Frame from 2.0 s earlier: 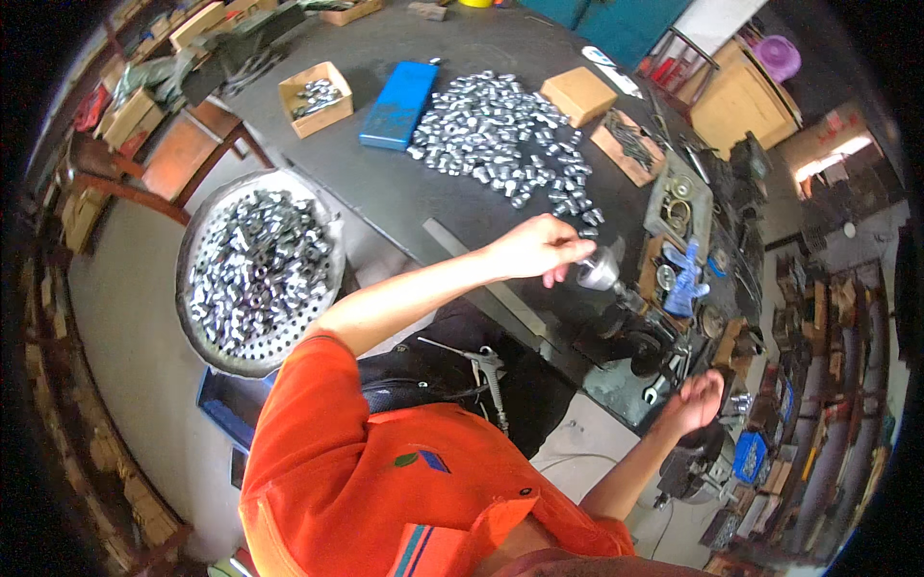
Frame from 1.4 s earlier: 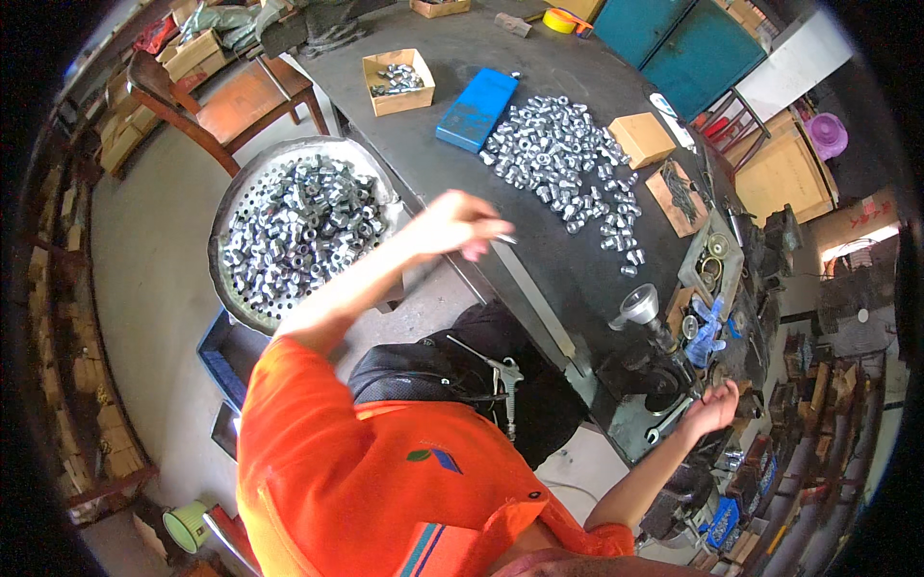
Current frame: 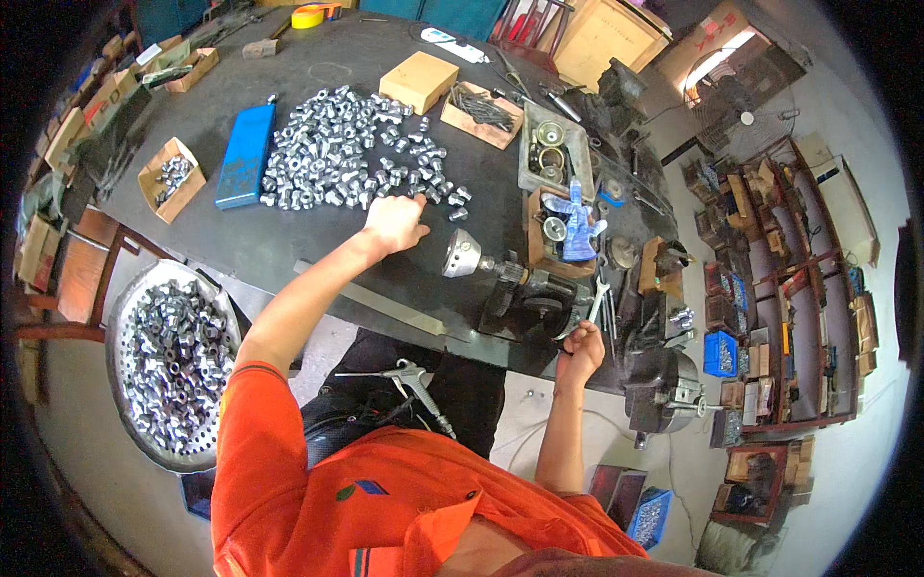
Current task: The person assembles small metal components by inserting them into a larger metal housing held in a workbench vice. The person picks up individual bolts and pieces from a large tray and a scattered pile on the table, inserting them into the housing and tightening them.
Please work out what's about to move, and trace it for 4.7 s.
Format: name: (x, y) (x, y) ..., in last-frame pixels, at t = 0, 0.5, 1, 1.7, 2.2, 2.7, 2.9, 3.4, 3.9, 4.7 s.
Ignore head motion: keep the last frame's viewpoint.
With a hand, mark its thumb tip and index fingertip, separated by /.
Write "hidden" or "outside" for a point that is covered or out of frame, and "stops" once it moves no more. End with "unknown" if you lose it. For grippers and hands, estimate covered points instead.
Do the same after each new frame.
hand crank of the threading machine: (569, 336) (569, 333) (571, 332) (604, 306) (592, 283) (586, 334) (601, 321) (577, 332) (597, 295) (592, 287)
small chrome elbow fitting: (422, 201) (431, 220) (445, 247) (440, 246) (441, 246) (441, 244) (443, 247) (442, 253) (439, 248) (204, 310)
left hand: (422, 231)/(415, 210) (422, 235)/(415, 230) (441, 242)/(444, 240) (435, 257)/(442, 239) (439, 257)/(446, 239) (447, 252)/(451, 243) (447, 249)/(451, 243) (446, 239)/(446, 248) (436, 236)/(439, 242) (197, 311)/(201, 308)
right hand: (596, 327)/(585, 323) (593, 326)/(586, 320) (596, 327)/(589, 323) (643, 283)/(635, 277) (609, 257)/(600, 251) (613, 326)/(604, 322) (640, 299)/(629, 295) (601, 322)/(593, 318) (641, 281)/(631, 272) (625, 264)/(616, 256)

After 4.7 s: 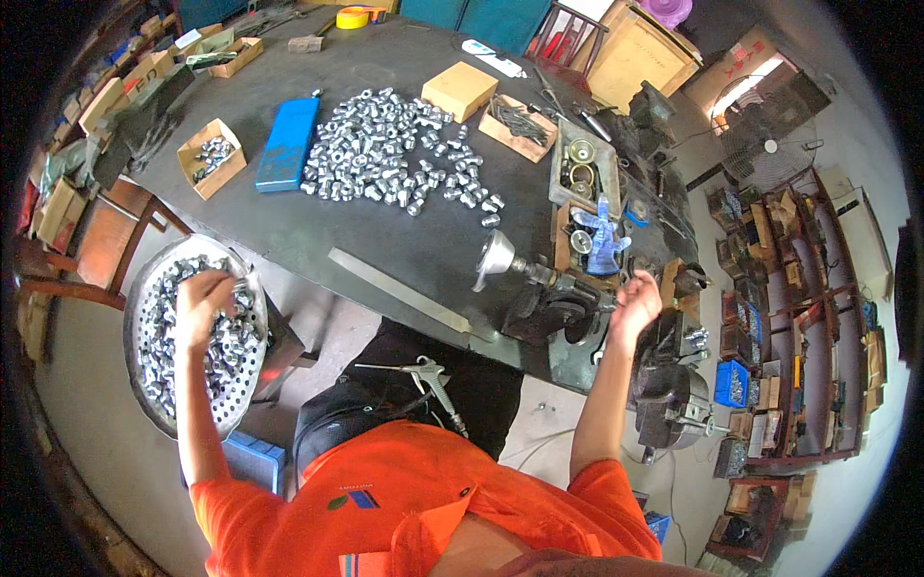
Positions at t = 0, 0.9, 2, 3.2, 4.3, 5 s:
hand crank of the threading machine: (612, 300) (585, 339) (586, 344) (604, 316) (596, 352) (586, 336)
small chrome elbow fitting: (491, 221) (487, 208) (473, 244) (477, 246) (477, 248) (206, 279)
left hand: (227, 285)/(231, 284) (484, 228)/(483, 218) (467, 244)/(479, 235) (475, 257)/(483, 244) (469, 239)/(472, 245) (200, 278)/(200, 277)
right hand: (645, 280)/(636, 272) (609, 337)/(600, 331) (611, 339)/(604, 333) (609, 301)/(602, 302) (623, 350)/(616, 344) (659, 536)/(652, 564)

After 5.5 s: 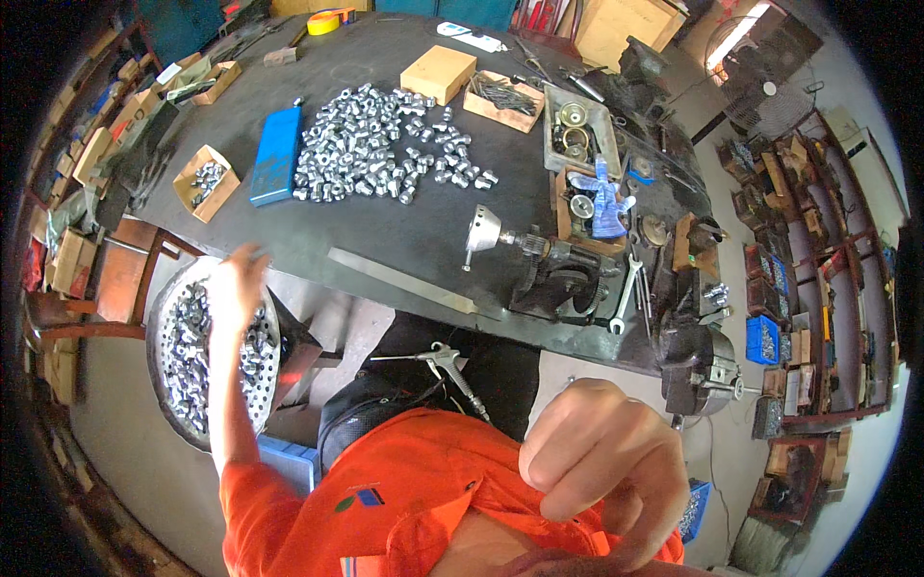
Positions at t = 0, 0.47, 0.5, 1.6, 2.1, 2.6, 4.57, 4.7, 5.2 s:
hand crank of the threading machine: (596, 300) (596, 300) (596, 300) (623, 307) (615, 284) (617, 284) (598, 304) stops
small chrome elbow fitting: (406, 196) (397, 179) (395, 180) (429, 220) (434, 219) (439, 225) hidden hidden hidden
handful of chrome elbow fittings: hidden hidden hidden (451, 171) (451, 171) (451, 171) (476, 163) (468, 183) (448, 207)
left hand: (263, 262)/(257, 250) (413, 204)/(405, 199) (412, 206)/(405, 202) (466, 234)/(472, 222) (471, 225)/(475, 220) (472, 218)/(469, 235) (501, 184)/(500, 164) (491, 191)/(490, 175) (474, 151)/(466, 137)
right hand: (613, 535)/(602, 559) (583, 381)/(569, 369) (586, 382)/(574, 368) (665, 296)/(659, 288) (625, 265)/(617, 260) (620, 265)/(614, 262) (623, 297)/(613, 296) (626, 300)/(615, 300) (629, 304)/(616, 302)

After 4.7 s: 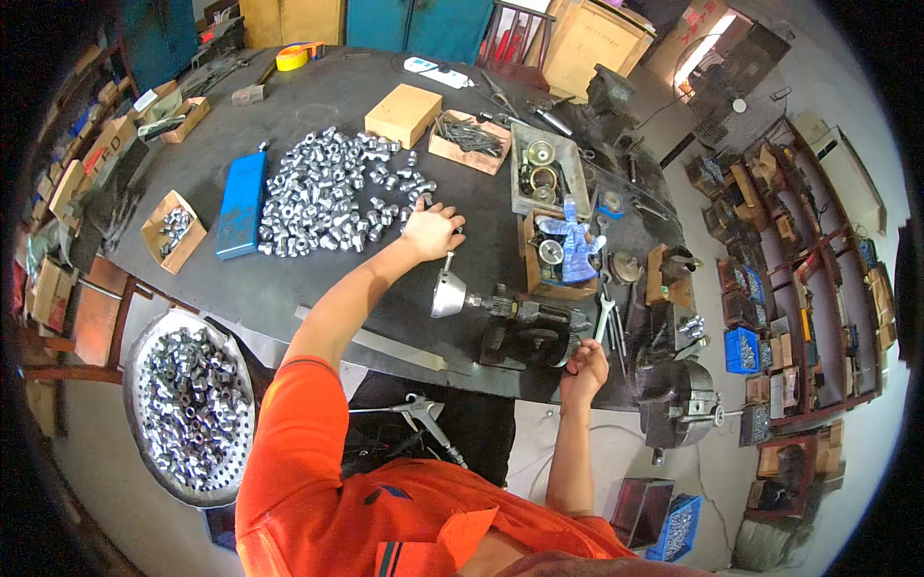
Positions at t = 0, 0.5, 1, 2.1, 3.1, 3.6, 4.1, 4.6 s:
metal air blow gun: (420, 411) (420, 411) (420, 411) (420, 411) (510, 355) (410, 179) (442, 136) (451, 147)
handful of chrome elbow fittings: (436, 231) (406, 260) stops
left hand: (459, 238)/(458, 222) (441, 198)/(433, 183) (441, 197)/(428, 191) (410, 214)/(411, 210) (327, 220)/(323, 210) (328, 222)/(321, 217) stops
right hand: (600, 343)/(588, 343) (603, 347)/(590, 345) (595, 354)/(588, 351) (526, 422)/(518, 409) (506, 411)/(485, 390) (424, 208)/(440, 211) (455, 163)/(466, 160) (452, 174)/(465, 170)

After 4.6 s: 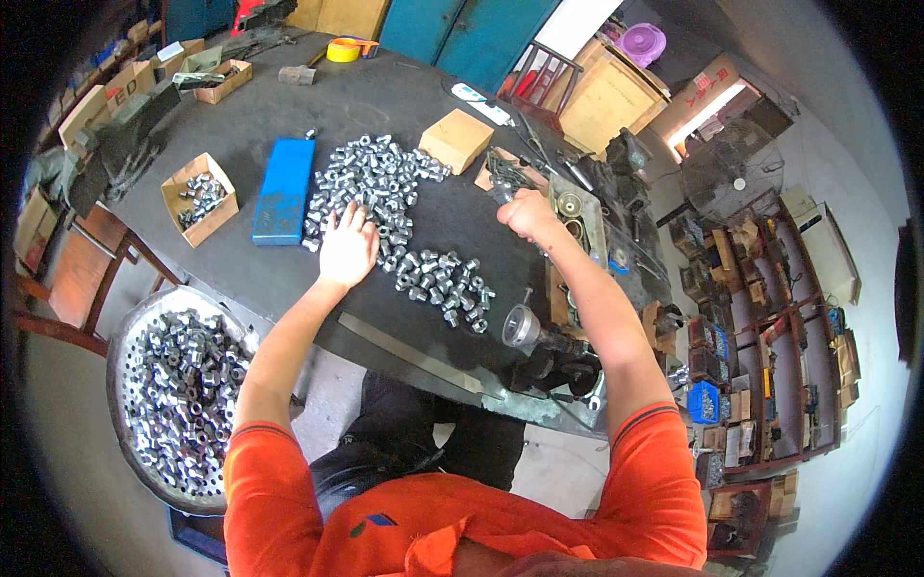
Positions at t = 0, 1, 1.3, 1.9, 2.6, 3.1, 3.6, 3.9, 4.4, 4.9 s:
metal air blow gun: (505, 188) (500, 201) (523, 226) (494, 426) (438, 416) stops
left hand: (374, 234)/(366, 228) (370, 232)/(363, 227) (370, 232)/(363, 228) (367, 231)/(361, 225) (358, 225)/(353, 223) stops
right hand: (505, 214)/(513, 211) (509, 224)/(510, 221) (536, 253)/(543, 262) (512, 455)/(501, 442) (452, 448)/(449, 435) (483, 438)/(477, 421) (489, 433)/(484, 421) stops

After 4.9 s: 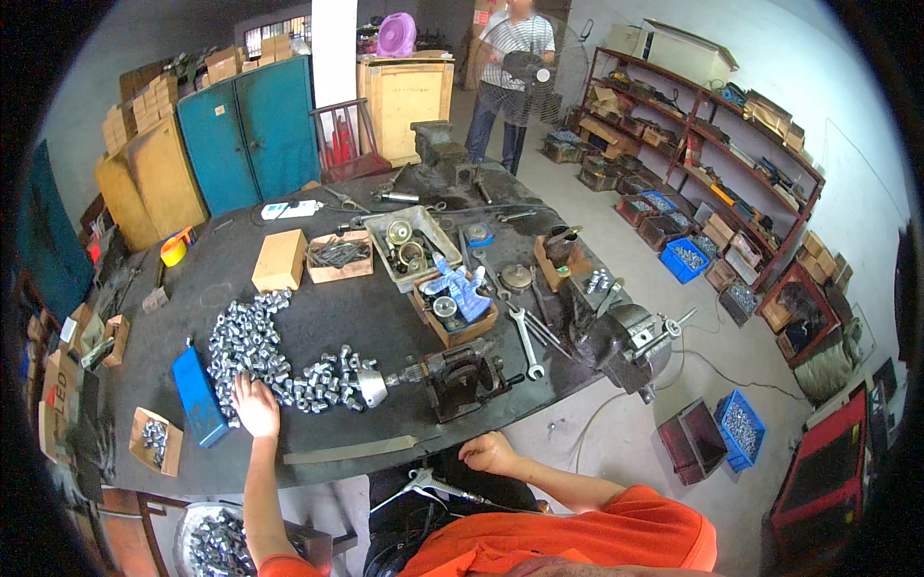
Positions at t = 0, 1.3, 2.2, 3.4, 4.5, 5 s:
metal air blow gun: (423, 482) (423, 482) (423, 482) (423, 478) (467, 450) (594, 360)
right hand: (470, 458)/(463, 456) (456, 491)/(398, 496) outside (470, 500)/(459, 491) (521, 473)/(508, 477) (593, 390)/(578, 402)

